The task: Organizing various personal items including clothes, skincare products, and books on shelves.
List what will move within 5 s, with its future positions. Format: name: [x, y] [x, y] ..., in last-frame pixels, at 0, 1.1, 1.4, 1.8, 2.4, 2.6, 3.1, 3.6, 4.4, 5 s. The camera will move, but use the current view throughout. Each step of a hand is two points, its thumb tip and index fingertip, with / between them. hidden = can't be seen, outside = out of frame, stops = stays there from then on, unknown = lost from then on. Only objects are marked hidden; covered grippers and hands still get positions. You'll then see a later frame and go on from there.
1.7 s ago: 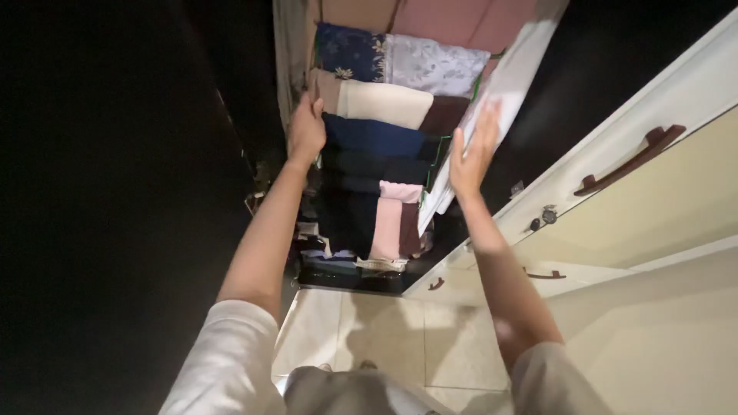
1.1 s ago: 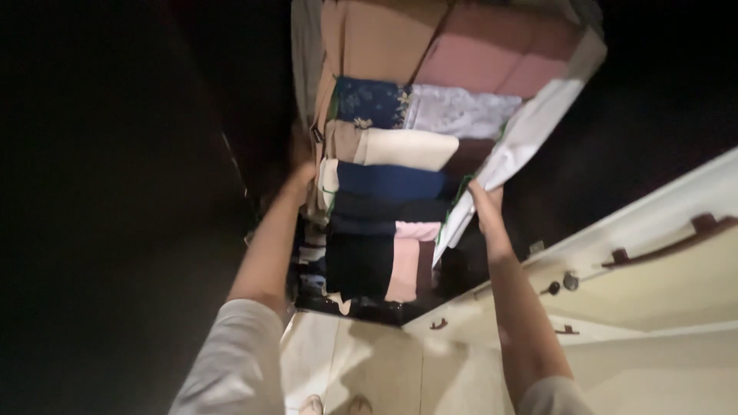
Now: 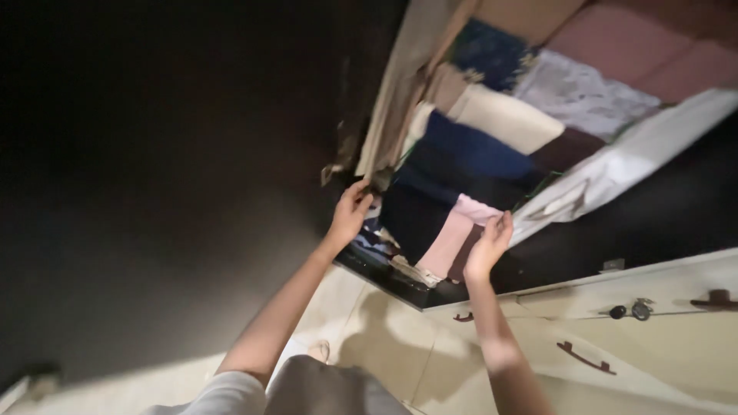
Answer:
hanger of folded scarves: [490, 144] [433, 268] [433, 268] hidden hidden hidden hidden hidden hidden hidden
white wardrobe door: [173, 173] [200, 209] [279, 240] [418, 259] [459, 180] [450, 162] [452, 155] [371, 278] stops
left hand: [367, 192]/[363, 177] [13, 409]/[70, 365] outside outside [463, 320]/[507, 294] [455, 278]/[497, 252] [464, 303]/[490, 260] outside outside outside
right hand: [494, 219]/[505, 211] [58, 413]/[115, 341] outside outside/[433, 411] [530, 324]/[577, 313] [508, 286]/[546, 266] [485, 283]/[531, 267] outside/[180, 414] outside outside

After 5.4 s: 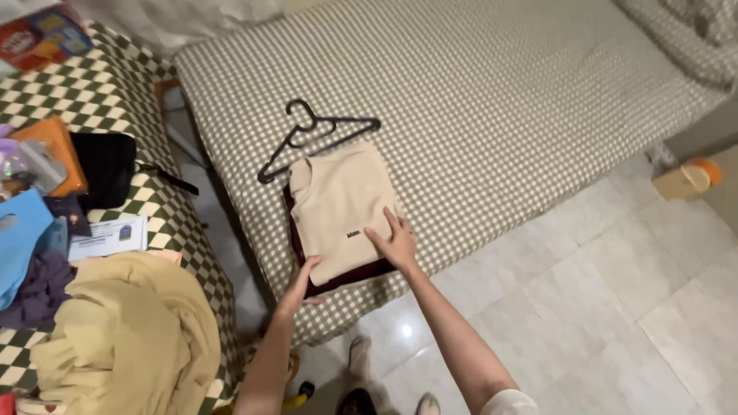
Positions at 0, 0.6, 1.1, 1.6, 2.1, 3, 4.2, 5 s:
left hand: [316, 254]/[313, 256] [301, 268]/[271, 253] [590, 325]/[608, 299] outside outside outside outside outside
right hand: [369, 231]/[389, 210] [362, 259]/[384, 226] [639, 382]/[676, 371] outside outside outside outside outside

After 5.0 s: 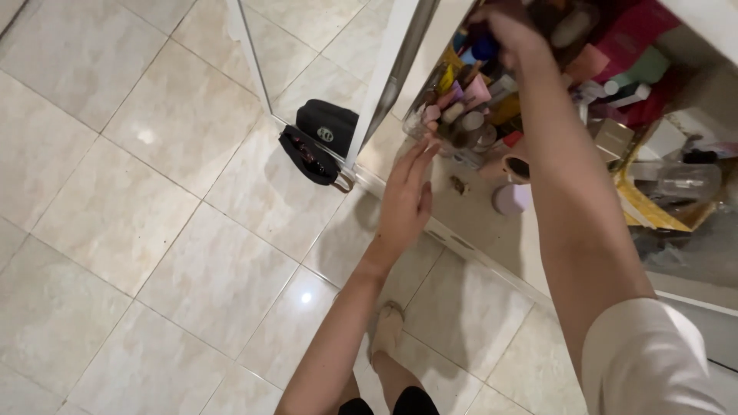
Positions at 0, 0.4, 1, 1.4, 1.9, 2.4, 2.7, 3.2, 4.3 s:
clear glass bottle with round white cap: hidden hidden outside outside [727, 232] hidden hidden hidden hidden
left hand: [423, 187]/[437, 142] [429, 188]/[436, 137] [590, 138]/[620, 79] [674, 267]/[681, 217] [682, 245]/[703, 205] [680, 185]/[723, 159] [666, 185]/[657, 177] [670, 214]/[678, 178] [630, 174]/[683, 156]
right hand: [478, 11]/[478, 7] [459, 73]/[484, 16] outside outside [725, 243]/outside [706, 161]/[705, 161] [729, 151]/[719, 154] [715, 156]/[726, 154] [678, 182]/[693, 152]

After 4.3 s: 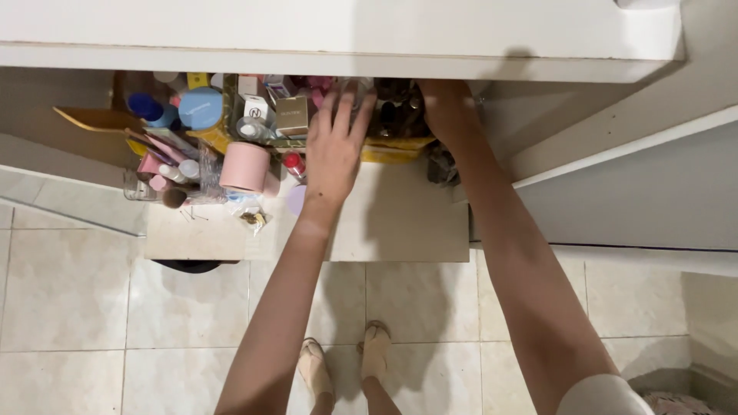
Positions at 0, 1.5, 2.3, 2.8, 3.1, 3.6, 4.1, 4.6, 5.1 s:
black item in clear plastic wrap: [442, 165] [433, 166] [422, 227] [440, 179] [450, 144] [409, 175] stops
small bottle with red cap: [295, 166] [295, 166] [295, 166] [295, 166] [295, 166] [295, 166] [302, 176] [268, 153] [155, 75]
left hand: [352, 128]/[367, 90] [430, 229]/[450, 199] [403, 199]/[422, 193] [415, 210]/[410, 205] [377, 229]/[377, 218] [308, 243]/[305, 227] [267, 257]/[265, 248] [251, 248]/[245, 240] [260, 241]/[249, 230]
right hand: [432, 96]/[418, 66] [480, 113]/[470, 87] [468, 232]/[467, 219] [453, 189]/[486, 179] [476, 157]/[494, 129] [412, 168]/[421, 151] [295, 183]/[301, 154] [270, 164]/[279, 139] [158, 69]/[139, 50]

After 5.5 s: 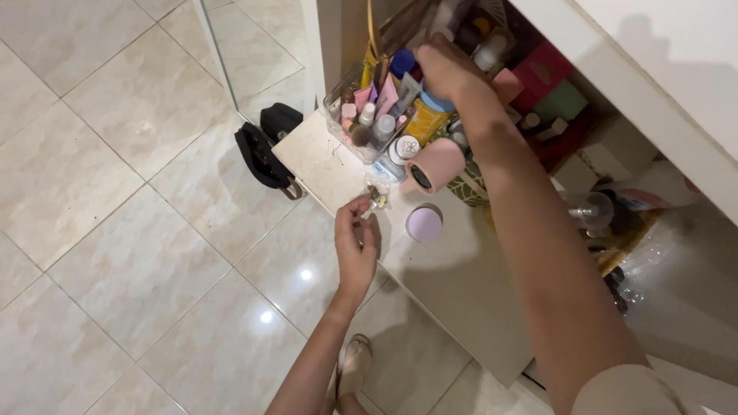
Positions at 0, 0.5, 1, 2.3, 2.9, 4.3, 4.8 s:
round lilac jar: [424, 222] [424, 222] [423, 227] [485, 122] [482, 130] stops
pink handheld fan: [436, 165] [436, 165] [436, 165] [436, 165] [436, 165] [436, 165] [458, 187]
left hand: [365, 220]/[366, 201] [357, 224]/[351, 205] [377, 224]/[370, 191] [400, 249]/[406, 223] [392, 253]/[396, 222] [350, 155]/[341, 148] [389, 186]/[389, 173]
right hand: [435, 74]/[413, 62] [495, 103]/[490, 81] [409, 238]/[428, 208] [473, 143]/[481, 105] [472, 138]/[488, 96] [379, 222]/[383, 200] [423, 198]/[434, 189]

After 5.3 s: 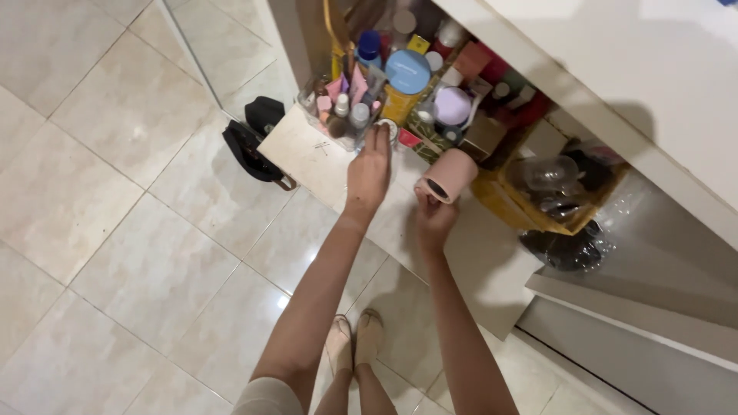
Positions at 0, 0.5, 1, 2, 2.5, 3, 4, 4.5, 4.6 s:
small jar with white bow-print lid: [387, 130] [387, 130] [387, 130] [351, 171] [301, 197] [289, 199] [389, 228] hidden hidden
smaller jar with white printed lid: hidden hidden hidden hidden [382, 201] [382, 201] [382, 201] [351, 200] [340, 198]
left hand: [381, 150]/[383, 124] [388, 141]/[382, 127] [393, 216]/[396, 210] [317, 188]/[340, 175] [292, 184]/[315, 176] [279, 180]/[311, 190] [329, 204]/[343, 205] [341, 186]/[359, 183] [331, 182]/[355, 180]
right hand: [421, 189]/[429, 186] [416, 225]/[441, 208] [381, 158]/[372, 139] [346, 184]/[369, 170] [285, 217]/[290, 191] [271, 220]/[277, 191] [387, 210]/[401, 185] [348, 204]/[358, 185] [332, 199]/[347, 185]

